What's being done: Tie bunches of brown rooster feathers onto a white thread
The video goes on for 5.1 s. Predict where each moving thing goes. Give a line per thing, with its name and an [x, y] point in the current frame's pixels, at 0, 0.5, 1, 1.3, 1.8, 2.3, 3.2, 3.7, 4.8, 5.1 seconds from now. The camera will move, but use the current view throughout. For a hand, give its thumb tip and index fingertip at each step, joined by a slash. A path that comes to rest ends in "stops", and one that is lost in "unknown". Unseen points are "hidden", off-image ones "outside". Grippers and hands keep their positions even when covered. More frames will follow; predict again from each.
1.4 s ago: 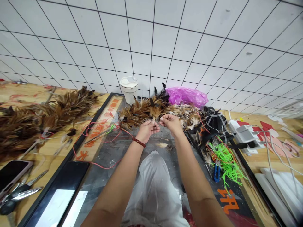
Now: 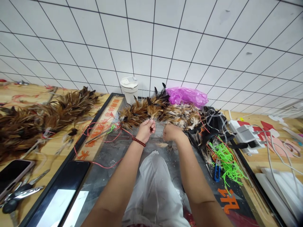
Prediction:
bunch of brown rooster feathers: [152, 112] [152, 112] [152, 112] [155, 113] [151, 111] [153, 112] [152, 112] [156, 113] [161, 116] [165, 118]
single pale brown feather: [162, 145] [162, 145] [162, 145] [162, 145] [161, 143] [158, 116] hidden hidden hidden hidden
left hand: [155, 118]/[154, 123] [154, 119]/[154, 123] [155, 119]/[155, 123] [156, 119]/[154, 124] [153, 118]/[153, 123] [155, 119]/[154, 124] [153, 119]/[154, 123] [156, 119]/[154, 123] [160, 125]/[156, 129] [160, 128]/[156, 131]
right hand: [167, 139]/[165, 138] [157, 121]/[157, 121] [154, 120]/[155, 121] [156, 126]/[157, 126] [156, 142]/[156, 142] [159, 116]/[160, 117] [154, 120]/[155, 120] [153, 122]/[156, 122] [156, 123]/[156, 126] [157, 125]/[161, 127]

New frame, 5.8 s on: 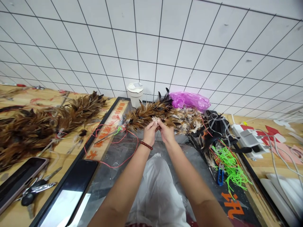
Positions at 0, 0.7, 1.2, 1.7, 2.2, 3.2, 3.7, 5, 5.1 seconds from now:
bunch of brown rooster feathers: [156, 125] [157, 133] [157, 137] [158, 138] [157, 137] [157, 139] [157, 139] [159, 138] [160, 138]
left hand: [158, 121]/[159, 120] [159, 121]/[159, 126] [164, 125]/[161, 130] [164, 124]/[162, 127] [161, 123]/[160, 126] [164, 126]/[162, 129] stops
right hand: [158, 121]/[160, 120] [160, 122]/[159, 122] [162, 123]/[158, 120] [163, 124]/[158, 120] [162, 127]/[162, 124] [163, 127]/[159, 124] [163, 128]/[159, 126] [163, 123]/[158, 120] [163, 124]/[158, 120]

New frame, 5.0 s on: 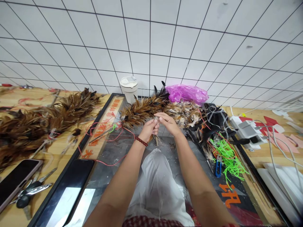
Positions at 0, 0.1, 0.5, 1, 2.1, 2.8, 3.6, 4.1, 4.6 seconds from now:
right hand: [159, 118]/[153, 116] [159, 119]/[153, 116] [160, 119]/[155, 115] [160, 118]/[159, 117] [163, 122]/[165, 124] [162, 123]/[162, 125] [159, 121]/[159, 116] [157, 121]/[158, 119] [165, 116]/[165, 118]

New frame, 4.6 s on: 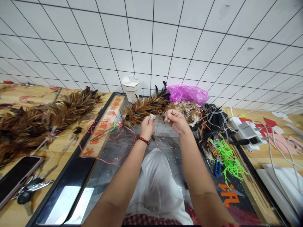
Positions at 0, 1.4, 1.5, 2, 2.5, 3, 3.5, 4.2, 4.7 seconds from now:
right hand: [166, 115]/[166, 117] [156, 122]/[155, 116] [156, 122]/[154, 116] [158, 124]/[156, 116] [159, 124]/[159, 121] [160, 121]/[162, 121] [160, 121]/[157, 117] [160, 119]/[161, 122] [159, 120]/[154, 116]

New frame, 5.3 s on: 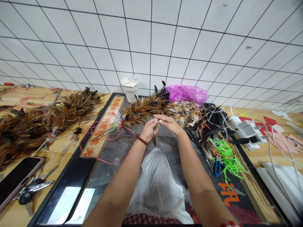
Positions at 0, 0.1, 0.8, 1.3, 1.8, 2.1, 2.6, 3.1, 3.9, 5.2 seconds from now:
right hand: [159, 121]/[154, 117] [159, 120]/[155, 116] [161, 120]/[161, 122] [159, 117]/[159, 120] [160, 118]/[155, 115] [158, 120]/[155, 116] [158, 119]/[155, 117] [159, 119]/[159, 122] [157, 120]/[154, 114] [221, 132]/[222, 132]

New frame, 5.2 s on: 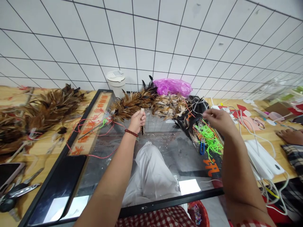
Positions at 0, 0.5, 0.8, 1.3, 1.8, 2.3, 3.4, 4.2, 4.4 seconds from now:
gray-white cable: [200, 108] [190, 111] [202, 109] stops
short green tie: hidden hidden hidden hidden [210, 122] [161, 111] [150, 120] [147, 118] [147, 115]
left hand: [145, 110]/[144, 115] [146, 111]/[144, 115] [146, 111]/[145, 115] [147, 112]/[145, 115] [146, 112]/[144, 116] [144, 111]/[143, 115] [152, 114]/[150, 119] [146, 112]/[145, 117] [150, 117]/[148, 120]
right hand: [202, 117]/[203, 117] [193, 115]/[191, 117] [213, 100]/[212, 102] [208, 131]/[207, 130] [211, 123]/[212, 124] [162, 106]/[163, 108] [149, 111]/[149, 114] [150, 118]/[152, 119] [149, 117]/[150, 119]

